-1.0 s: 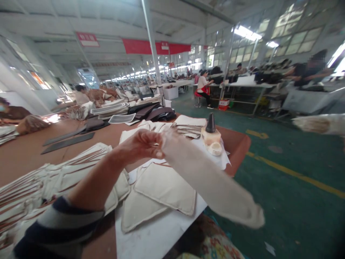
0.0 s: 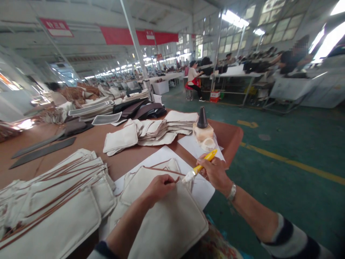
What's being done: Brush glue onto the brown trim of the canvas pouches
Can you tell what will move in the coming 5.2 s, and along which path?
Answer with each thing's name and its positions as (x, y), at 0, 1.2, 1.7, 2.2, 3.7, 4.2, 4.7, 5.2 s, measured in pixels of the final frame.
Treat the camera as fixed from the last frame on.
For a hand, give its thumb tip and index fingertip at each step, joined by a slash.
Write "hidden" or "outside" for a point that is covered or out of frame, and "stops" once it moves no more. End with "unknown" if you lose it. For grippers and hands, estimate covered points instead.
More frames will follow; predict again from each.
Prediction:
yellow-handled glue brush: (200, 166) (214, 180) (232, 175) (249, 171) (242, 179) (265, 213) (274, 180) (280, 159)
canvas pouch with brown trim: (170, 223) (164, 249) outside outside stops
canvas pouch with brown trim: (141, 184) (141, 184) (141, 184) (141, 184) (172, 227) (164, 221) (208, 203) (162, 216)
left hand: (174, 185)/(174, 187) (177, 209)/(178, 215) (117, 240)/(125, 227) (106, 185)/(114, 172) (188, 211)/(188, 213) (188, 221)/(184, 221) (196, 177)/(185, 172) (124, 189)/(126, 186)
right hand: (198, 159)/(198, 165) (205, 176)/(206, 185) unknown

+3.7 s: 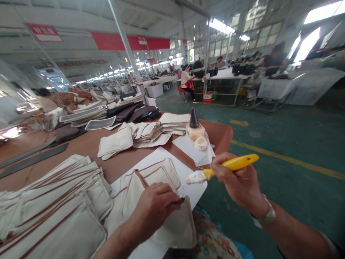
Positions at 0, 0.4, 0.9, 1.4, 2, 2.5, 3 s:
yellow-handled glue brush: (222, 168) (235, 190) (245, 165) (251, 149) (195, 155) (195, 160) (198, 176)
canvas pouch with brown trim: (164, 216) (158, 213) (194, 190) (158, 213) (168, 207) (166, 213) (170, 220)
left hand: (180, 202)/(180, 204) (178, 209)/(176, 211) (180, 165)/(173, 164) (120, 190)/(122, 187) (173, 177)/(172, 178) (175, 182)/(175, 181) (175, 190)/(175, 190)
right hand: (209, 165)/(209, 171) (211, 191)/(215, 202) unknown

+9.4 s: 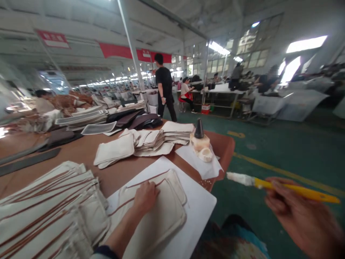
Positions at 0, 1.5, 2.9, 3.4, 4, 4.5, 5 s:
yellow-handled glue brush: (280, 187) (231, 158) (278, 216) (278, 200) (278, 187) (215, 193) (203, 195)
canvas pouch with brown trim: (154, 219) (172, 221) (165, 212) (199, 220) outside outside outside
left hand: (156, 189)/(155, 188) (179, 189)/(178, 194) (209, 242)/(209, 232) (219, 219)/(204, 211) (148, 205)/(146, 204) (165, 213)/(163, 214) (177, 230)/(177, 226)
right hand: (266, 177)/(265, 176) (228, 152)/(227, 158) (262, 205)/(272, 223) unknown

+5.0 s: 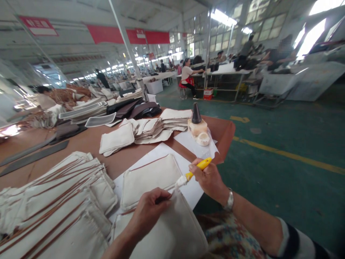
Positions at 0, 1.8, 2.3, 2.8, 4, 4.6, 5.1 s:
yellow-handled glue brush: (193, 172) hidden hidden (260, 183) (284, 176) (319, 233) (301, 197)
canvas pouch with brown trim: (167, 232) outside (85, 238) stops
canvas pouch with brown trim: (150, 180) (150, 180) (150, 180) (158, 178) (184, 221) (161, 203) (211, 225)
left hand: (171, 201)/(172, 198) outside/(11, 258) (150, 163)/(149, 157) (166, 162)/(162, 160) (200, 212)/(196, 210) (198, 237)/(202, 221) (176, 179)/(190, 183)

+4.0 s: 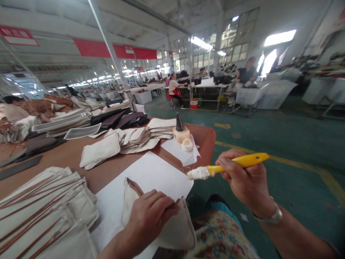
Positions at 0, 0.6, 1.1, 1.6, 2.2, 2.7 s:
yellow-handled glue brush: (229, 166) (240, 199) (240, 181) (239, 169) (192, 179) (192, 176)
canvas pouch with brown trim: (162, 219) (141, 206) (176, 211) (147, 236) (157, 234) (158, 233)
left hand: (176, 209)/(173, 208) (171, 229)/(176, 215) (142, 171)/(161, 179) (126, 185)/(125, 184) (170, 198)/(169, 197) (173, 204)/(174, 202)
right hand: (220, 158)/(218, 168) (218, 195)/(222, 209) unknown

